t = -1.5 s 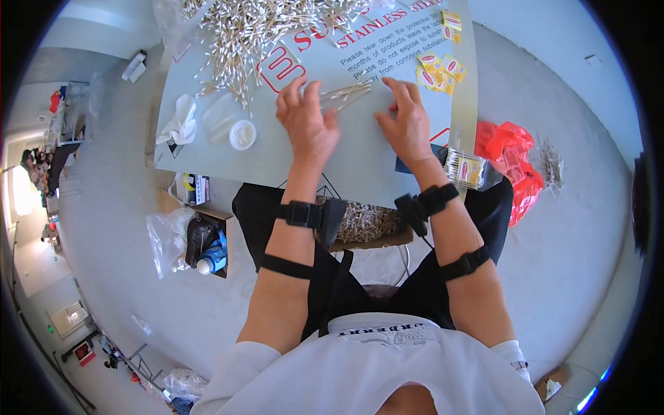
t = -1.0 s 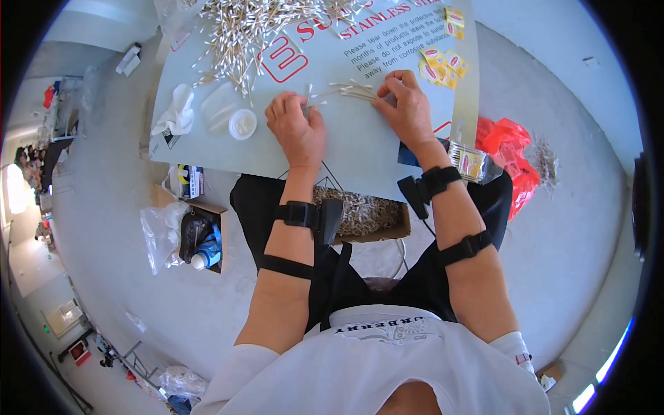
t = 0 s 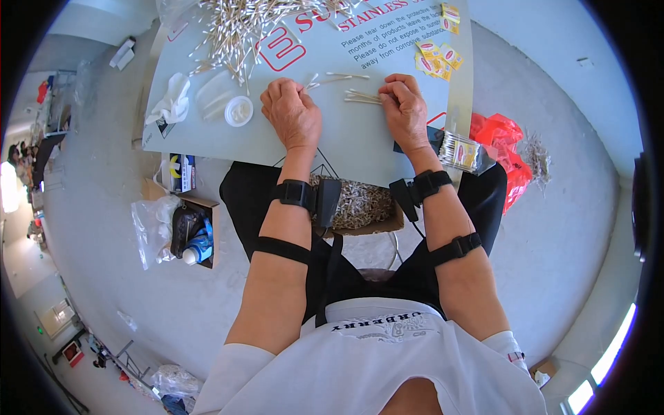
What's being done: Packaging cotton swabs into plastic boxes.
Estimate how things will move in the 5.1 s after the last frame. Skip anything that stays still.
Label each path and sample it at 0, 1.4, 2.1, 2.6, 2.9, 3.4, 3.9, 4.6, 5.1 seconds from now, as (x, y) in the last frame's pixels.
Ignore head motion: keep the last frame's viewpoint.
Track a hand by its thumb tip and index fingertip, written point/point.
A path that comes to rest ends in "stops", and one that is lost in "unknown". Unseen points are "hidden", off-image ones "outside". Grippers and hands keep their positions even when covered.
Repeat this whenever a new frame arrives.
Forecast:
bunch of wooden cotton swabs: (363, 98) (365, 103) (360, 107) (361, 111) (361, 117) (358, 120) stops
left hand: (303, 94)/(300, 89) (303, 94)/(301, 88) (304, 94)/(301, 89) (299, 98)/(294, 90) (302, 102)/(297, 97) (297, 110)/(297, 103) (336, 96)/(337, 87) (329, 27)/(329, 27) (339, 71)/(341, 63)
right hand: (383, 97)/(384, 93) (383, 113)/(384, 105) (369, 75)/(373, 70) (376, 116)/(379, 109) (376, 120)/(378, 114) stops

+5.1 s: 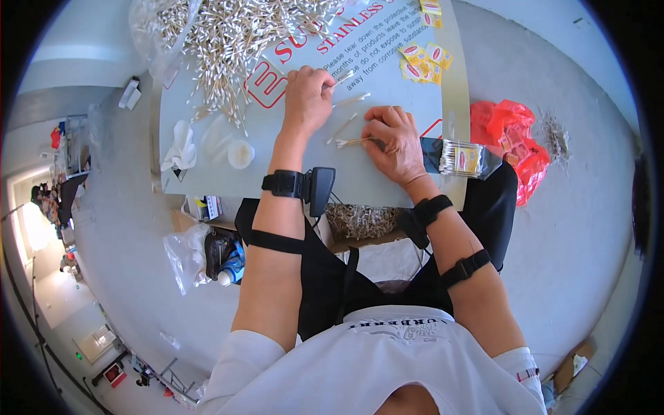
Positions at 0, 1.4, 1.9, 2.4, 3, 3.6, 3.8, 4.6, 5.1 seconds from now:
bunch of wooden cotton swabs: (353, 141) (352, 140) (354, 140) (366, 137) (374, 133) (371, 135) stops
small bunch of cotton swabs: (340, 81) (341, 87) (344, 90) (365, 116) hidden hidden hidden hidden hidden
left hand: (330, 92)/(330, 84) (326, 100)/(325, 97) (338, 105)/(330, 88) (347, 125)/(354, 116) (355, 109)/(347, 93) (313, 40)/(313, 27) (312, 38)/(314, 33) (335, 65)/(324, 68) (320, 61)/(313, 63)
right hand: (370, 142)/(372, 138) (373, 142)/(373, 137) (372, 142)/(373, 137) (395, 131)/(390, 105) (385, 119)/(385, 111) (383, 122)/(383, 114) stops

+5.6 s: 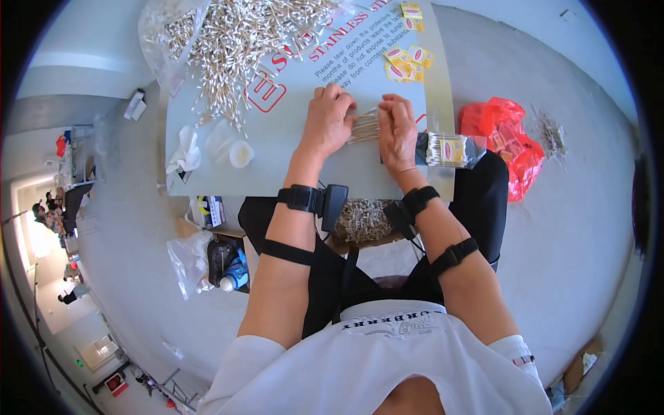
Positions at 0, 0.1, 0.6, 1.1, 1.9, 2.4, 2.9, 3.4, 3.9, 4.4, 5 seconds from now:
bunch of wooden cotton swabs: (364, 127) (370, 124) (376, 143) (382, 141) (385, 140) (383, 139) (379, 140) (376, 139) (379, 139) (380, 144) (386, 142)
left hand: (353, 118)/(351, 106) (363, 127)/(357, 100) (362, 137)/(337, 111) (382, 147)/(363, 115) (393, 158)/(369, 118) (388, 156)/(367, 118) (354, 125)/(344, 104) (363, 147)/(364, 139) (363, 142)/(367, 132) (381, 146)/(364, 113) (392, 163)/(373, 121)
right hand: (381, 112)/(381, 108) (393, 103)/(392, 94) (406, 116)/(402, 100) (391, 128)/(388, 117) (396, 134)/(400, 131) (399, 125)/(398, 124) (402, 120)/(400, 104) (390, 145)/(392, 142) (391, 147)/(391, 143) (410, 128)/(406, 115) (406, 154)/(404, 147)

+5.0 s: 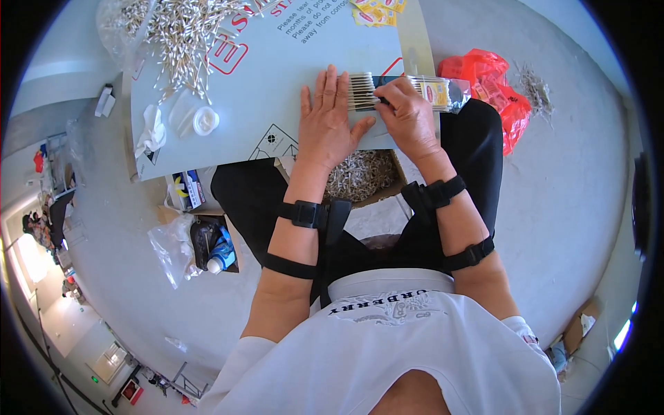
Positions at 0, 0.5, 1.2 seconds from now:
right hand: (382, 102)/(379, 94) (378, 100)/(380, 99) (379, 99)/(376, 74)

